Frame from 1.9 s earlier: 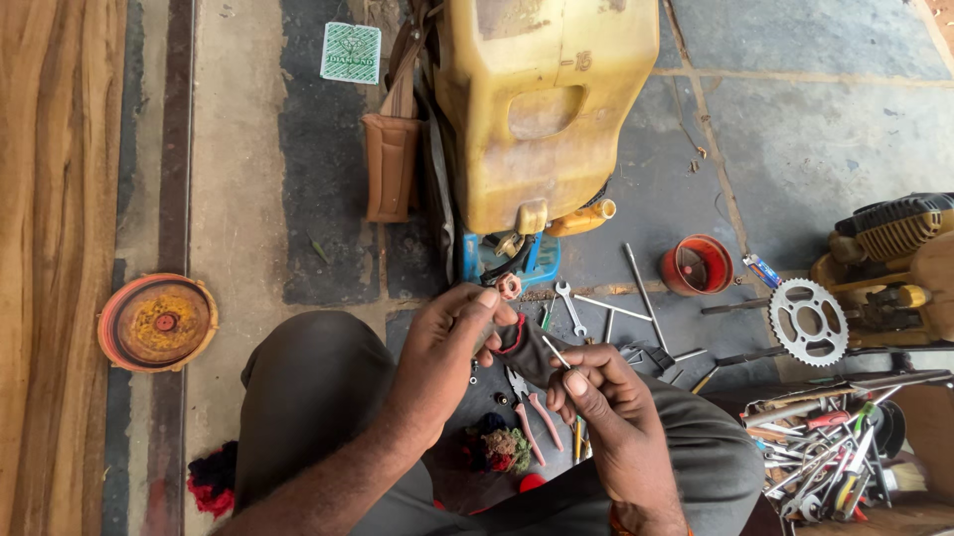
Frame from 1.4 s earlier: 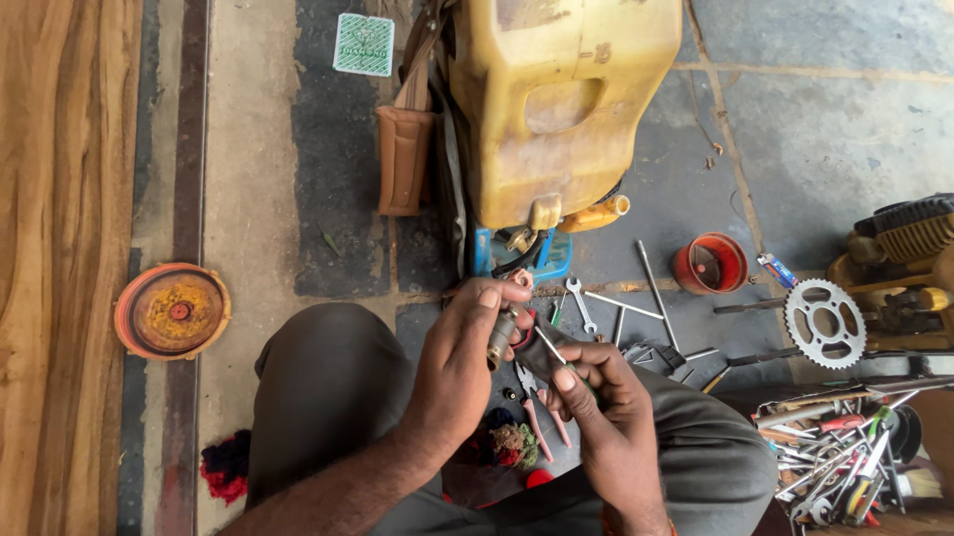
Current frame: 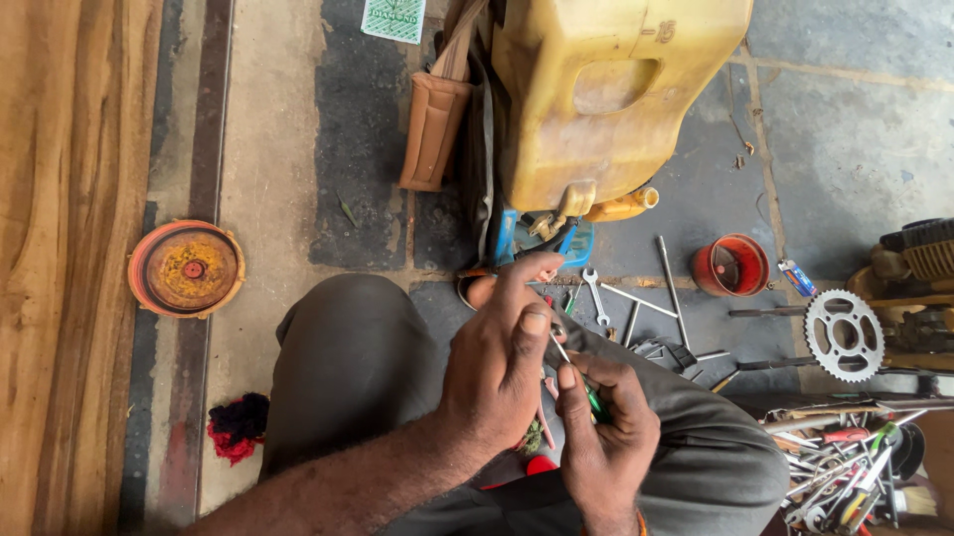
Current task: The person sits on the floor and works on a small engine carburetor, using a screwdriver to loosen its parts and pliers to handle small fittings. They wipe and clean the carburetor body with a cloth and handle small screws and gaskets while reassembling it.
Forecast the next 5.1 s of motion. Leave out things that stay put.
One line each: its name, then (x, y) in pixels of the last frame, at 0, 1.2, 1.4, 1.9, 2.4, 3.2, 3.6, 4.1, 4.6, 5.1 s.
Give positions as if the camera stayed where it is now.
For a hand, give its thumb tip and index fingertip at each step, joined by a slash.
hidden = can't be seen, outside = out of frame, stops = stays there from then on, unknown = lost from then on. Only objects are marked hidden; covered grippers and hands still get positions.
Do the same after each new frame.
green-handled screwdriver: (578, 375) (577, 381) (579, 385) (579, 391) (577, 392) (580, 392) (574, 397) (576, 389) (573, 391) (567, 394)
left hand: (532, 309)/(551, 261) (543, 315)/(551, 266) (550, 318)/(557, 266) (568, 328)/(561, 278) (535, 310)/(546, 262) (557, 326)/(554, 265) (554, 327)/(555, 265) (547, 313)/(553, 264) stops
right hand: (567, 375)/(572, 367) (563, 376)/(562, 371) (562, 377)/(564, 369) (555, 373)/(562, 369) (563, 381)/(567, 375) (562, 379)/(568, 372) (553, 382)/(561, 373) (560, 373)/(565, 369) (557, 378)/(561, 371) (549, 383)/(552, 379)

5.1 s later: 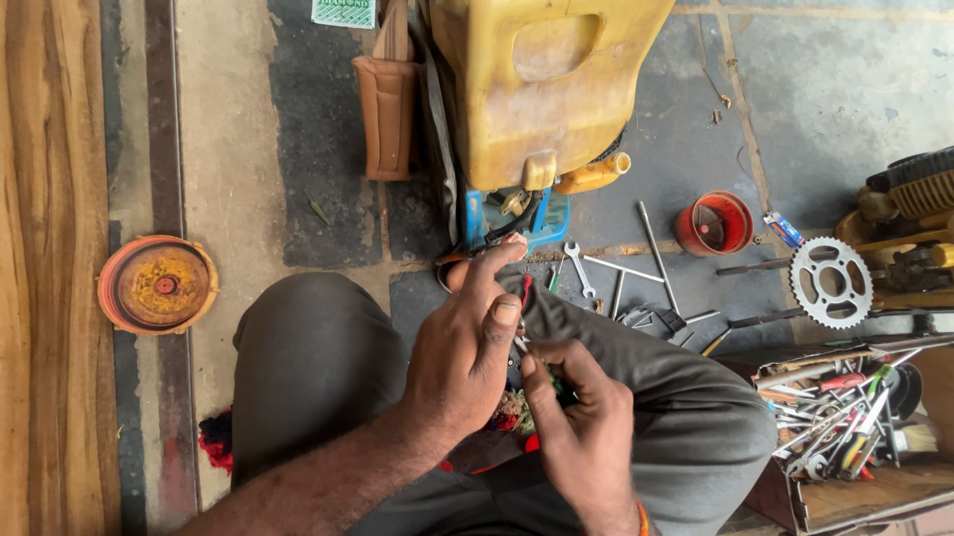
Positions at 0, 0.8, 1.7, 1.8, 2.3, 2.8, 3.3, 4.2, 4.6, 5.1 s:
small metal carburetor body: (519, 326) hidden (510, 314) (507, 312) (501, 314) (498, 310) (462, 296) (477, 331) stops
green-handled screwdriver: (544, 372) (550, 374) (539, 354) (535, 355) (519, 364) hidden hidden hidden hidden hidden
multicolored cleaning rag: (510, 412) (510, 412) (510, 412) (510, 412) (510, 412) (510, 412) (468, 395) (516, 305) (519, 319) (510, 350)
left hand: (507, 300)/(515, 244) (525, 304)/(516, 245) (489, 276)/(512, 242) (490, 273)/(516, 243) (477, 265)/(511, 243) (471, 245)/(512, 238) (511, 269)/(499, 248) (508, 336)/(502, 320) (506, 341)/(493, 328) (515, 319)/(512, 330)
right hand: (525, 364)/(528, 358) (532, 357)/(533, 351) (524, 351)/(531, 336) (520, 357)/(520, 347) (511, 371)/(509, 369) (487, 374)/(510, 365) (469, 394)/(475, 386) (527, 340)/(516, 353) (530, 346)/(523, 366) (513, 358)/(507, 347)

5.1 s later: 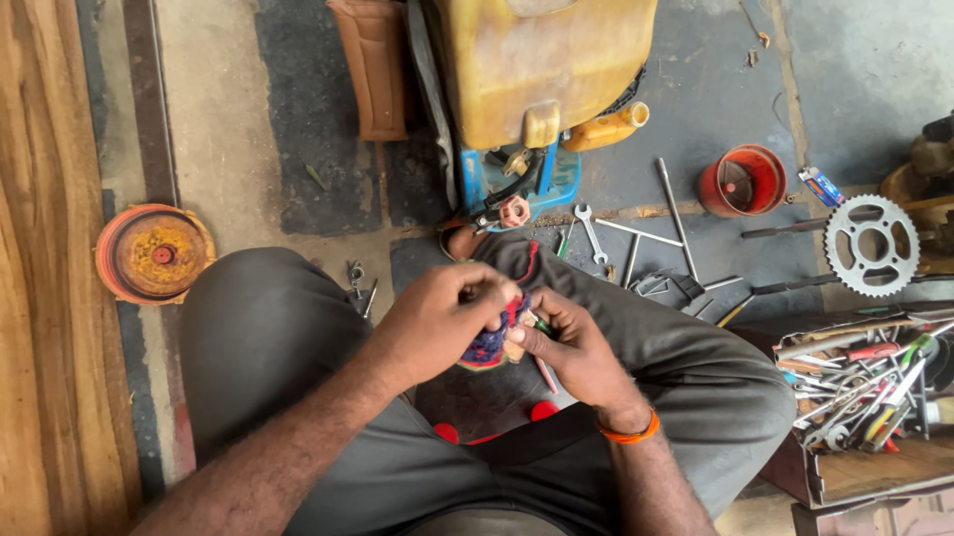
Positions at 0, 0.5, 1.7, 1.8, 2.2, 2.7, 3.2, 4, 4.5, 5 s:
small metal carburetor body: (470, 306) (468, 307) (476, 314) (480, 307) (490, 320) (503, 338) (526, 313) (470, 261) (489, 279) (473, 294)
green-handled screwdriver: hidden hidden (513, 337) (524, 339) (526, 334) hidden hidden hidden (561, 267) (575, 352)
multicolored cleaning rag: (493, 331) (467, 373) stops
left hand: (512, 291)/(510, 302) (446, 244)/(510, 228) (440, 224)/(482, 203) (450, 229)/(491, 206) (482, 246)/(518, 284) (482, 244)/(494, 246) (496, 256)/(531, 291) (459, 210)/(496, 233) (489, 231)/(514, 230) (479, 244)/(504, 249)
right hand: (512, 331)/(506, 319) (472, 387)/(484, 356) (474, 357)/(495, 309) (487, 341)/(506, 317) (485, 334)/(513, 325) (529, 280)/(481, 292) (562, 284)/(540, 284) (574, 269)/(566, 258) (572, 281)/(564, 248) (556, 352)/(553, 326)

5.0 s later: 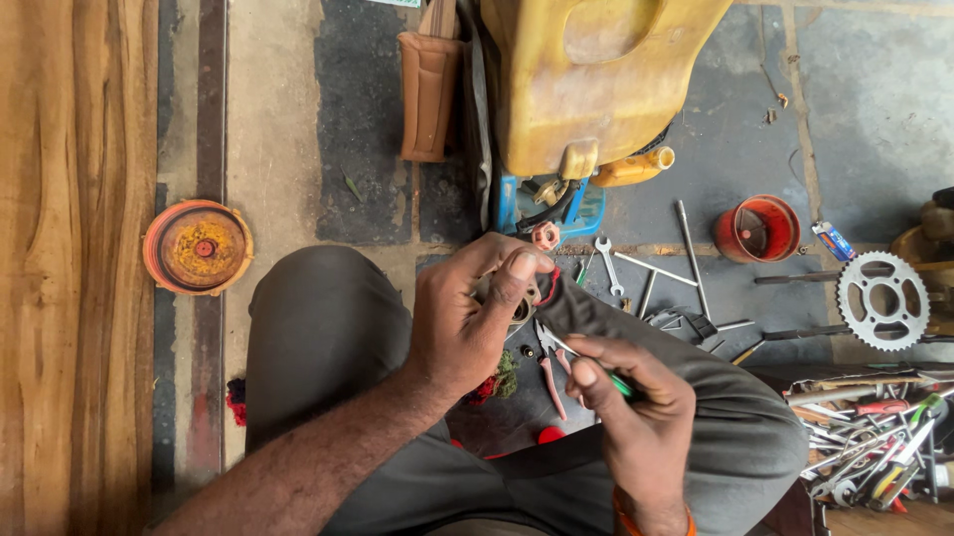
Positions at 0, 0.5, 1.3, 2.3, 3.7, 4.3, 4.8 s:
small metal carburetor body: (513, 304) (516, 308) (520, 311) (520, 312) (527, 326) (511, 308) (513, 289)
green-handled screwdriver: (598, 371) (584, 365) (579, 371) (572, 383) (563, 395) (588, 333) hidden
left hand: (526, 256)/(542, 266) (521, 258)/(540, 268) (526, 264)/(539, 271) (527, 266)/(537, 270) (517, 275)/(546, 256) (445, 231)/(535, 253) (491, 219)/(525, 247)
right hand: (579, 369)/(577, 345) (562, 360)/(565, 340) (552, 362)/(563, 339) (547, 372)/(554, 351) (536, 378)/(539, 353) (591, 335)/(581, 321) (475, 361)/(484, 342)

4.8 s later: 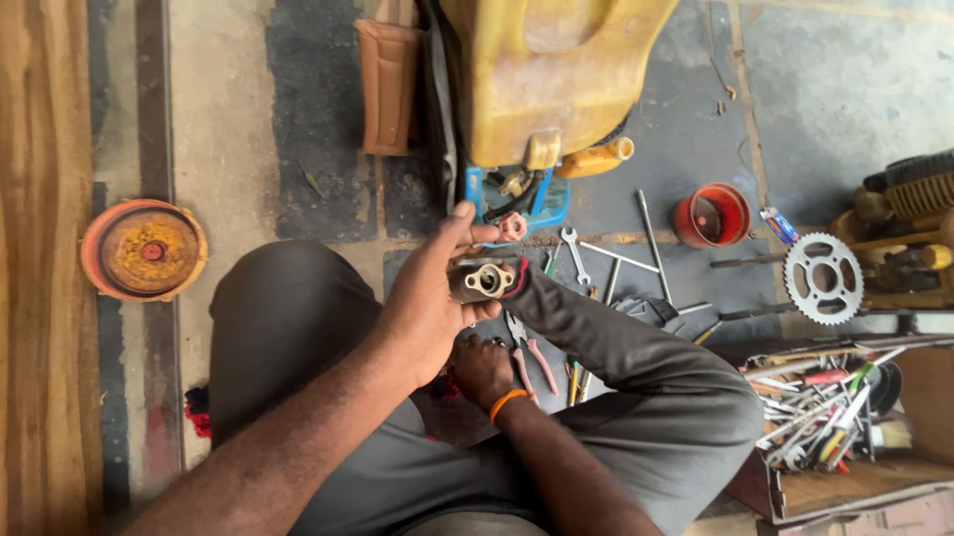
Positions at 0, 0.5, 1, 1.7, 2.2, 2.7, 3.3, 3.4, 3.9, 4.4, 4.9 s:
small metal carburetor body: (483, 281) (478, 280) (471, 269) (479, 284) (467, 280) (464, 275) (476, 298) (473, 293) (463, 280) (464, 286) (466, 290)
green-handled screwdriver: hidden hidden hidden hidden (543, 278) (523, 329) (524, 329) (521, 330) stops
left hand: (458, 212)/(493, 239) (444, 216)/(490, 240) (459, 218)/(504, 249) (482, 227)/(514, 248) (471, 248)/(481, 246) (465, 225)/(468, 241) (475, 265)/(497, 255) (469, 249)/(492, 261) (438, 217)/(473, 256) (430, 220)/(474, 250) (430, 225)/(480, 259)
right hand: (448, 356)/(456, 337) (424, 354)/(428, 329) (445, 335)/(447, 316) (462, 351)/(459, 336) (533, 281)/(528, 265) (508, 336)/(513, 311) (504, 324)/(514, 311) (508, 330)/(517, 315) (509, 333)/(518, 316) (510, 330)/(519, 317) (504, 336)/(515, 326)

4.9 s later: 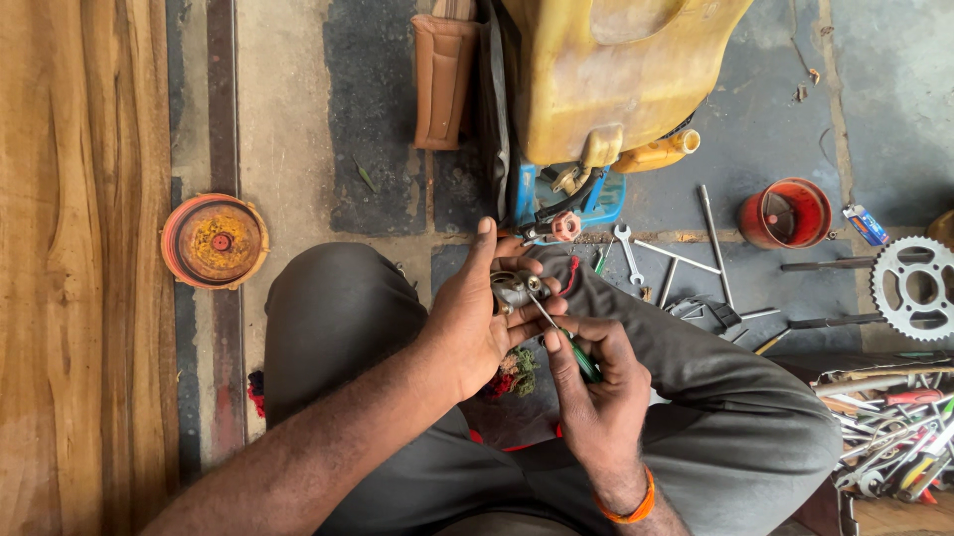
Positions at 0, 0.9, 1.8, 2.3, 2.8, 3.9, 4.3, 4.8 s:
small metal carburetor body: (514, 290) (520, 293) (524, 284) (528, 292) (534, 296) (540, 303) (522, 294) (513, 287)
green-handled screwdriver: (566, 337) (568, 338) (573, 347) (573, 351) (574, 353) (576, 353) (585, 352) (563, 344)
left hand: (481, 224)/(530, 259) (488, 222)/(525, 253) (479, 213)/(541, 259) (489, 220)/(547, 268) (506, 229)/(556, 267) (524, 239)/(566, 282) (454, 213)/(549, 273) (452, 205)/(537, 267)
right hand: (553, 339)/(564, 329) (556, 339)/(563, 336) (563, 347)/(572, 337) (562, 348)/(571, 341) (560, 350)/(580, 345) (561, 350)/(581, 342) (581, 356)/(581, 342) (552, 346)/(566, 334)

